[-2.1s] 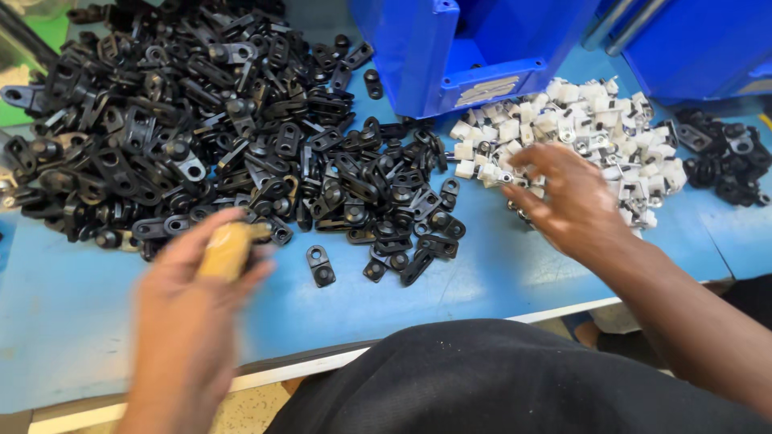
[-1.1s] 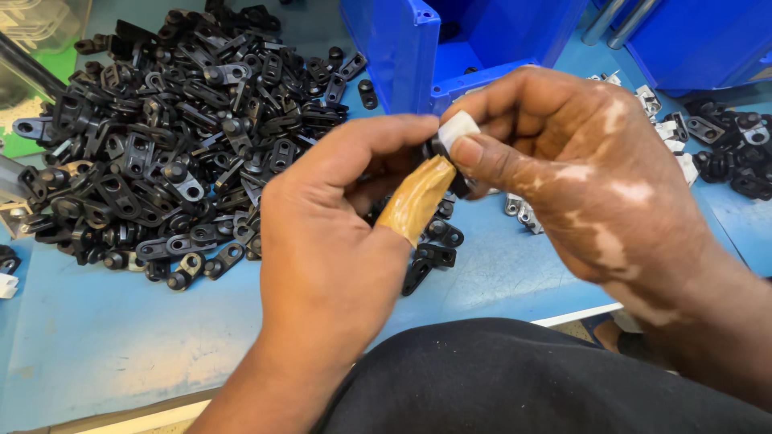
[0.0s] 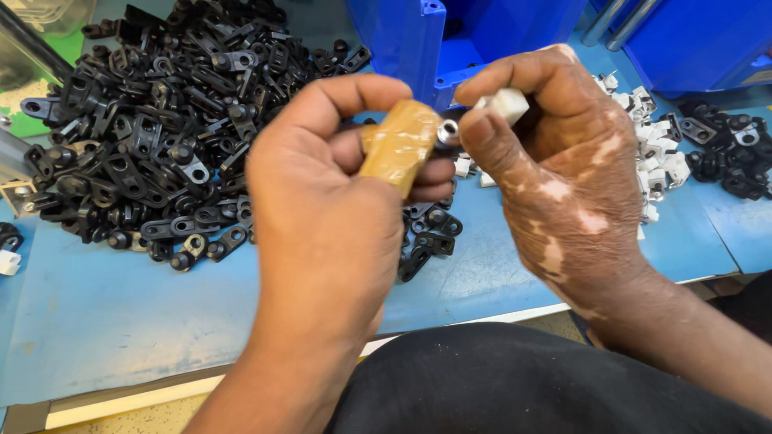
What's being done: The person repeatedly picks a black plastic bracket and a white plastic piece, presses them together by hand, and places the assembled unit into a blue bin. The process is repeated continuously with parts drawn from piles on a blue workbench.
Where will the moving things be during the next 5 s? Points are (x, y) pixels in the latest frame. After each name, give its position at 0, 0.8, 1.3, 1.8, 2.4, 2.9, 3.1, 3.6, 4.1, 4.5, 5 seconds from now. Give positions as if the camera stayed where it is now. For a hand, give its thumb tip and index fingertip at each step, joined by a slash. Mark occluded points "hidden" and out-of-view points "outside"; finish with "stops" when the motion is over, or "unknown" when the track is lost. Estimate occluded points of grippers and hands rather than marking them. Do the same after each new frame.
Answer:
black plastic bracket: (442, 135) hidden hidden (235, 265) (243, 268) stops
white plastic piece with metal tab: (502, 108) (437, 176) (424, 173) (248, 265) (256, 272) stops
black plastic bracket: (314, 266) (314, 266) (314, 266) (314, 266) (365, 249) (430, 211) (424, 210) (415, 185) (435, 150) (425, 167) (443, 175)
white plastic piece with metal tab: hidden hidden hidden hidden (468, 174) (462, 172) (451, 186) (452, 165) (454, 136) (452, 121) (468, 124)
left hand: (416, 128)/(400, 108) (434, 150)/(423, 90) (403, 183)/(403, 106) (280, 258)/(254, 238) (350, 278)/(355, 238) (396, 232)/(413, 192) (395, 199)/(410, 172) (390, 188)/(416, 193) (445, 167)/(440, 106) (399, 158)/(404, 137) (436, 127)/(422, 97)
right hand: (471, 128)/(477, 99) (426, 213)/(464, 141) (421, 221)/(475, 142) (462, 207)/(463, 189) (469, 183)/(466, 162) (445, 189)/(438, 162) (442, 198)/(426, 186) (454, 180)/(453, 144) (458, 154)/(455, 140) (445, 169)/(471, 96) (457, 154)/(497, 95)

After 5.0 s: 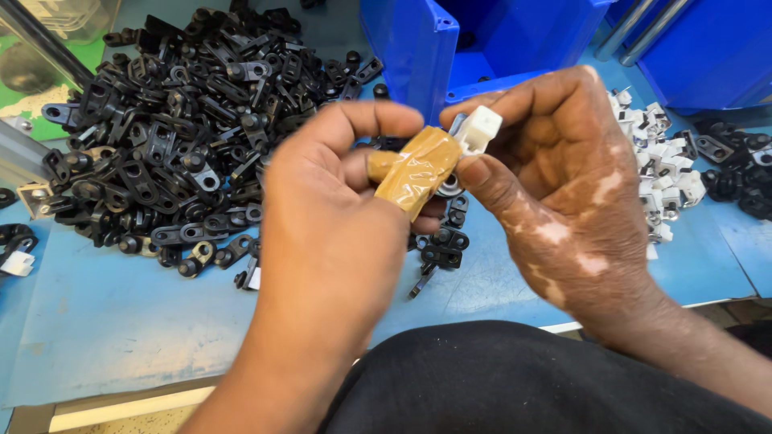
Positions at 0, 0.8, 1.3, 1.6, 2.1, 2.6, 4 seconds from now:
black plastic bracket: (451, 178) (192, 241) (11, 285) outside hidden hidden hidden
white plastic piece with metal tab: (478, 129) (298, 172) (27, 298) outside hidden hidden hidden
left hand: (446, 131)/(433, 102) (206, 186)/(203, 153) outside outside unknown
right hand: (466, 158)/(507, 101) (257, 192)/(272, 162) (9, 326)/(14, 282) outside unknown

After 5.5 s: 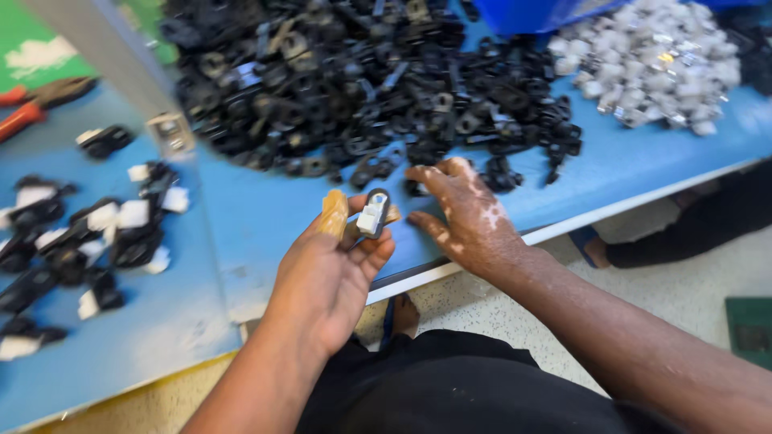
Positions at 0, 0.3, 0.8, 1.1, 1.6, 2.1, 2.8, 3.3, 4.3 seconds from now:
black plastic bracket: (416, 187) (323, 236) hidden hidden hidden hidden hidden hidden hidden
black plastic bracket: (378, 212) (323, 234) hidden hidden hidden hidden hidden hidden hidden
black plastic bracket: hidden hidden hidden hidden (514, 98) (709, 64) outside outside outside
left hand: (339, 201)/(369, 208) (307, 215)/(329, 207) (176, 215)/(96, 193) unknown
right hand: (414, 216)/(415, 173) (373, 218)/(387, 169) (416, 238)/(420, 184) (617, 145)/(619, 128) (733, 91)/(740, 73) outside outside outside outside

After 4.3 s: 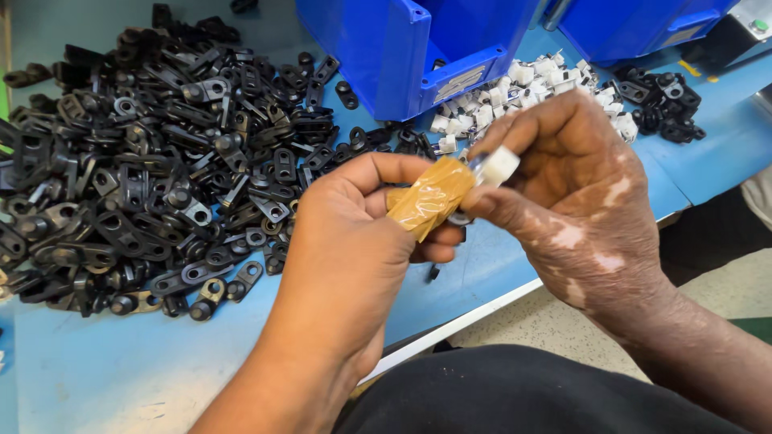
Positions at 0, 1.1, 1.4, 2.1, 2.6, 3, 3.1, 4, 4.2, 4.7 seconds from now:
black plastic bracket: (461, 207) (563, 109) (557, 111) (475, 180) hidden hidden hidden hidden hidden hidden
white plastic piece with metal tab: hidden (770, 81) (752, 93) (565, 202) (148, 403) stops
black plastic bracket: hidden hidden hidden hidden hidden (431, 235) (419, 211) (533, 186) (534, 171) (541, 164)
white plastic piece with metal tab: hidden hidden hidden hidden hidden (511, 162) (503, 165) (525, 148) (529, 137) (555, 128)
left hand: (455, 179)/(457, 157) (565, 98)/(543, 63) (539, 142)/(518, 99) (442, 230)/(413, 183) (212, 338)/(172, 317) (423, 264)/(414, 244) (435, 235)/(410, 216) (494, 187)/(504, 163) (518, 190)/(514, 130) (508, 163)/(507, 131)
right hand: (482, 195)/(510, 145) (583, 144)/(583, 109) (576, 167)/(589, 113) (503, 242)/(491, 175) (506, 178)/(500, 153) (520, 179)/(511, 168) (513, 179)/(507, 168) (527, 168)/(505, 137) (540, 154)/(511, 134) (566, 151)/(541, 111)

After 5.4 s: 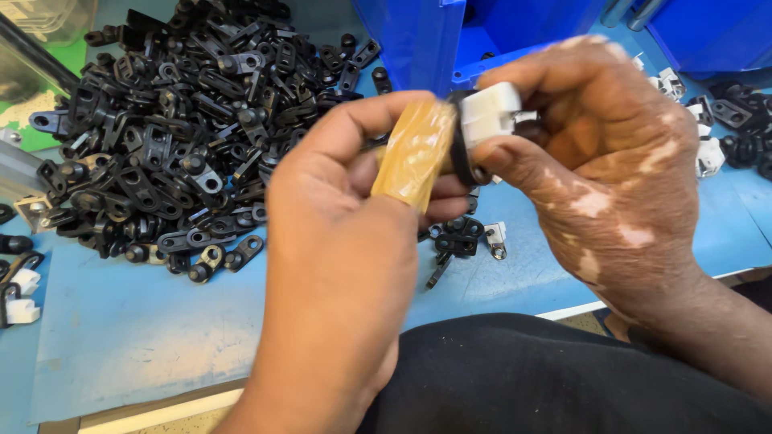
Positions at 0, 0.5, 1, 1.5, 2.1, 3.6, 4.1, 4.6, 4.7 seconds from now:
blue plastic bin: (476, 46) (476, 46) (476, 46) (476, 46) (476, 46) (462, 45) (473, 25) stops
black plastic bracket: (464, 142) (465, 165) (470, 128) (426, 102) (477, 121) hidden hidden hidden hidden
white plastic piece with metal tab: (491, 115) (500, 113) (536, 96) (485, 111) (484, 154) hidden hidden hidden hidden
black plastic bracket: hidden hidden hidden hidden hidden (424, 232) (461, 197) (450, 171) (446, 156)
white plastic piece with metal tab: hidden hidden hidden hidden hidden hidden (495, 144) (484, 135) (479, 135)
left hand: (439, 153)/(433, 113) (440, 145)/(433, 123) (428, 115)/(417, 83) (417, 82)/(396, 41) (444, 129)/(441, 61) (412, 266)/(425, 216) (440, 208)/(459, 171) (427, 169)/(449, 159) (420, 170)/(448, 166)
right hand: (481, 151)/(506, 84) (483, 140)/(522, 101) (473, 121)/(496, 84) (441, 129)/(455, 90) (463, 196)/(516, 116) (460, 109)/(452, 66) (496, 151)/(499, 143) (476, 148)/(474, 127) (485, 150)/(487, 127)

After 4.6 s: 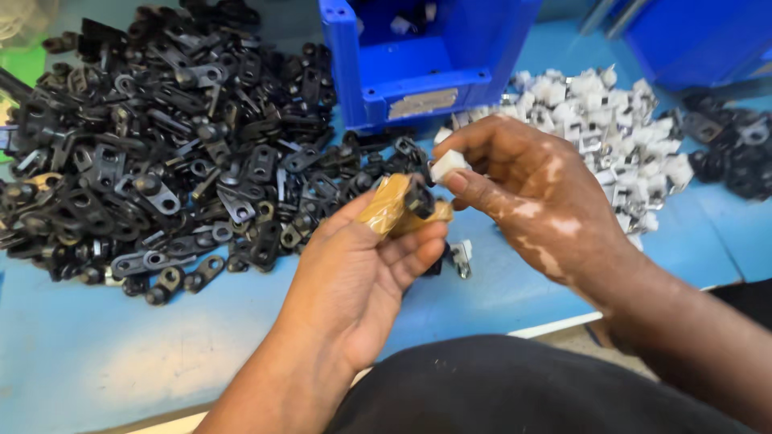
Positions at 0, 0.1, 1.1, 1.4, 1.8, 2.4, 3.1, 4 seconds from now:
black plastic bracket: (419, 199) (415, 184) (440, 173) (451, 180) (455, 209) (489, 153) (457, 167) (475, 215)
white plastic piece with metal tab: (449, 166) (443, 166) (454, 149) (468, 150) (475, 169) (555, 129) (483, 165) (493, 212)
left hand: (396, 197)/(418, 186) (390, 198)/(417, 194) (420, 171)/(426, 121) (436, 178)/(436, 129) (444, 186)/(448, 162) (457, 158)/(455, 141) (473, 81)/(453, 41) (434, 232)/(426, 191)
right hand: (440, 180)/(439, 158) (449, 181)/(452, 159) (458, 176)/(457, 128) (470, 185)/(473, 138) (474, 205)/(490, 154) (519, 161)/(534, 103) (473, 190)/(495, 139) (477, 214)/(483, 169)

